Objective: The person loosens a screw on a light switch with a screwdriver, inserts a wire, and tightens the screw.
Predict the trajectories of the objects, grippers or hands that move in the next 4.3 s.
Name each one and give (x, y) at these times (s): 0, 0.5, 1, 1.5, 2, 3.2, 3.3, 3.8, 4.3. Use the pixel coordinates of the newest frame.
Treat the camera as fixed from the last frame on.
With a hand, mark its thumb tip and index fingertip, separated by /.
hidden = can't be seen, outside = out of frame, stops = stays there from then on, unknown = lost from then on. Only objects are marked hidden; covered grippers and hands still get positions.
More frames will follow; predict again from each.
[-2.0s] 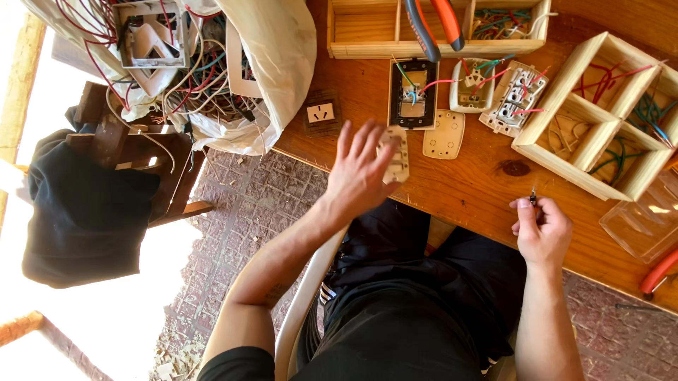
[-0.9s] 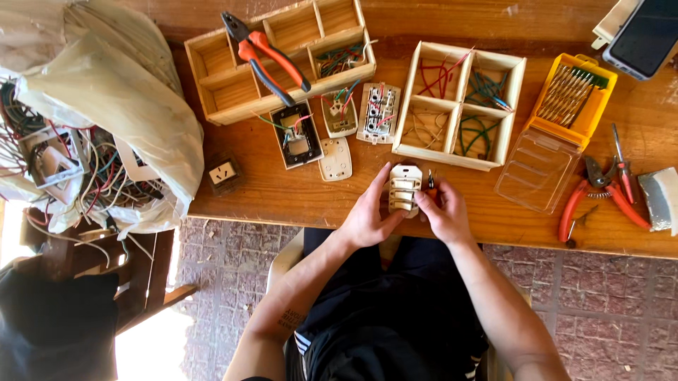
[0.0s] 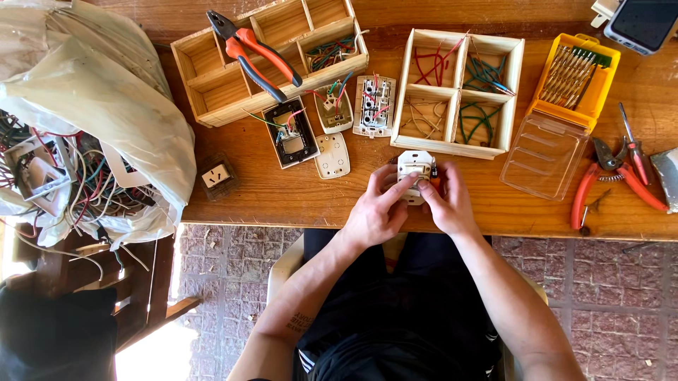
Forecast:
cream triple light switch: (414, 176) (410, 178) (410, 177) (407, 172) (411, 172) (404, 184) (405, 186) (406, 183) (406, 192)
red and yellow screwdriver: (435, 179) (431, 182) (428, 187) (429, 185) (436, 182) (436, 202) (439, 202) (432, 202) (451, 181)
left hand: (402, 203)/(416, 175) (411, 210)/(418, 175) (409, 208)/(391, 159) (412, 204)/(389, 160) (415, 203)/(401, 174) (413, 223)/(402, 207) (412, 227)/(401, 208) (396, 208)/(399, 159) (396, 215)/(407, 171)
right hand: (422, 181)/(428, 168) (415, 188)/(423, 172) (406, 195)/(422, 170) (410, 191)/(422, 170) (418, 185)/(425, 168) (423, 198)/(428, 168) (417, 205)/(426, 173) (408, 200)/(412, 182) (441, 184)/(443, 153)

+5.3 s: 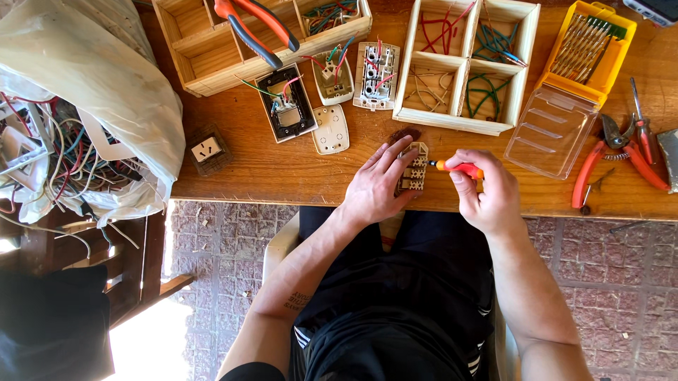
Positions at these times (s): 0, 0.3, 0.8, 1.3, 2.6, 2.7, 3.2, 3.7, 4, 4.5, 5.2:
red and yellow screwdriver: (456, 167) (456, 167) (444, 165) (437, 161) (390, 249) (390, 249) (388, 256) (394, 255) (413, 248) (468, 198) (450, 160)
right hand: (452, 169)/(458, 153) (451, 167)/(457, 154) (443, 170)/(448, 155) (439, 164)/(443, 158) (406, 228)/(402, 226) (404, 237)/(398, 236) (395, 255)/(389, 251) (398, 257)/(393, 250) (410, 249)/(410, 238) (465, 199)/(482, 187) (433, 163)/(442, 150)

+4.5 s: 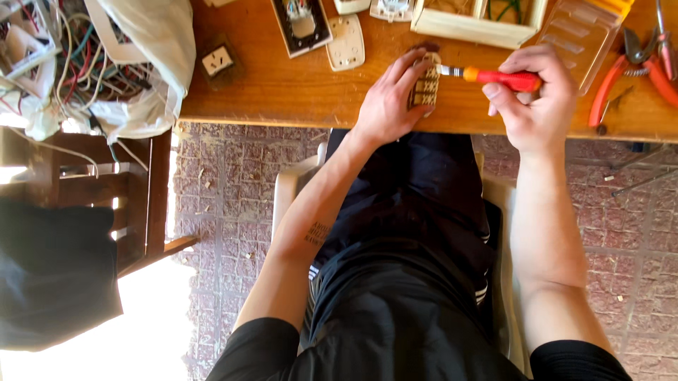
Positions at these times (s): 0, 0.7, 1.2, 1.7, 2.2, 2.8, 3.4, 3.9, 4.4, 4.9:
cream triple light switch: (426, 85) (425, 82) (425, 81) (424, 83) (425, 82) (425, 79) (426, 73) stops
red and yellow screwdriver: (494, 77) (472, 52) (463, 46) (463, 37) (466, 38) (466, 44) (459, 47) (463, 42) (462, 39) (464, 36)
left hand: (431, 109)/(428, 60) (436, 106)/(426, 63) (436, 104)/(426, 61) (436, 104)/(425, 61) (435, 105)/(425, 61) (435, 102)/(424, 60) (437, 96)/(425, 49) (434, 110)/(423, 49) (441, 105)/(422, 46) (439, 106)/(424, 45)
right hand: (490, 82)/(506, 71) (454, 58)/(464, 45) (455, 55)/(456, 29) (469, 42)/(468, 29) (469, 43)/(479, 32) (466, 44)/(472, 33) (462, 49)/(461, 40) (459, 54)/(465, 35) (464, 52)/(467, 40) (471, 42)/(466, 31)

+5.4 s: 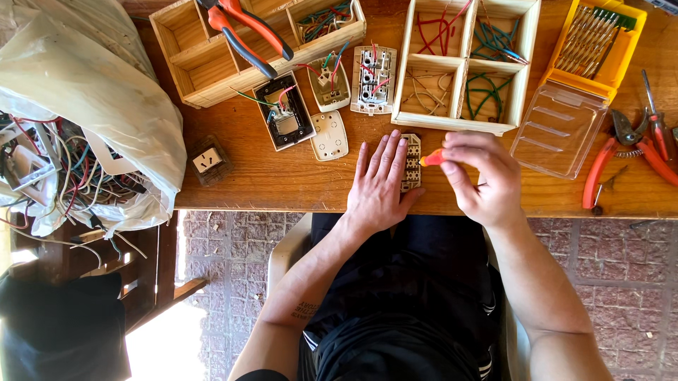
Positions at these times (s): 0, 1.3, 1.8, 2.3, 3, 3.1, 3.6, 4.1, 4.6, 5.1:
red and yellow screwdriver: (433, 158) (435, 156) (440, 164) (449, 168) (434, 166) (434, 167) (435, 163) (434, 168) (434, 162) (441, 163)
right hand: (444, 161)/(442, 153) (447, 160)/(443, 146) (439, 165)/(447, 156) (428, 168)/(434, 150) (446, 168)/(438, 162) (453, 166)/(437, 163) (449, 163)/(443, 155) (444, 169)/(443, 162) (448, 164)/(443, 155) (439, 166)/(452, 160)

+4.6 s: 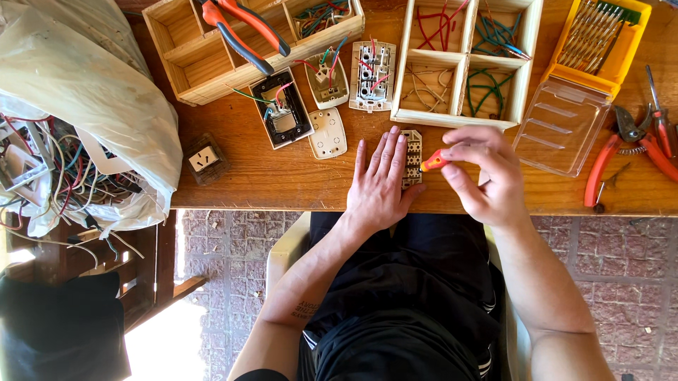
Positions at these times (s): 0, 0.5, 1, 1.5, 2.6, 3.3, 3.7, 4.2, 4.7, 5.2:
red and yellow screwdriver: (434, 161) (441, 162) (431, 170) (428, 166) (421, 173) (425, 172) (425, 170) (425, 168) (437, 160) (429, 158)
right hand: (448, 163)/(443, 154) (440, 165)/(453, 158) (434, 172)/(444, 164) (439, 168)/(434, 160) (427, 176)/(422, 165) (423, 175)/(429, 169) (430, 172)/(427, 162) (429, 172)/(429, 161) (438, 165)/(447, 157) (444, 161)/(436, 152)

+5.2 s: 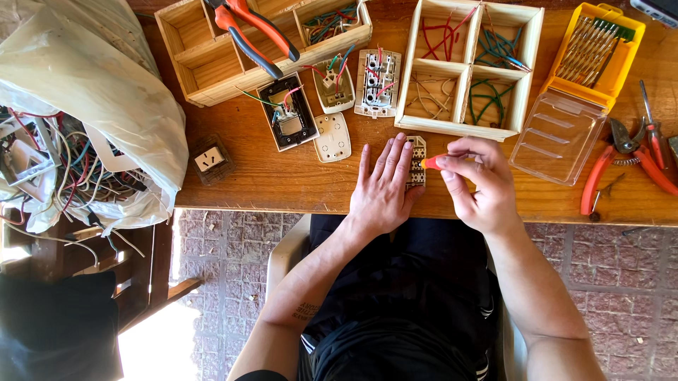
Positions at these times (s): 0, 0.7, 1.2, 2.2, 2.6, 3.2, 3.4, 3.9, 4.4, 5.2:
red and yellow screwdriver: (433, 163) (441, 168) (439, 164) (435, 164) (437, 165) (438, 164) (436, 164) (445, 170) (439, 169) (436, 168)
right hand: (448, 167)/(441, 158) (437, 170)/(449, 166) (448, 167)/(451, 159) (443, 172)/(441, 164) (451, 173)/(442, 165) (457, 172)/(445, 164) (450, 168)/(444, 159) (443, 176)/(459, 175) (445, 178)/(449, 175) (449, 180)/(447, 173)

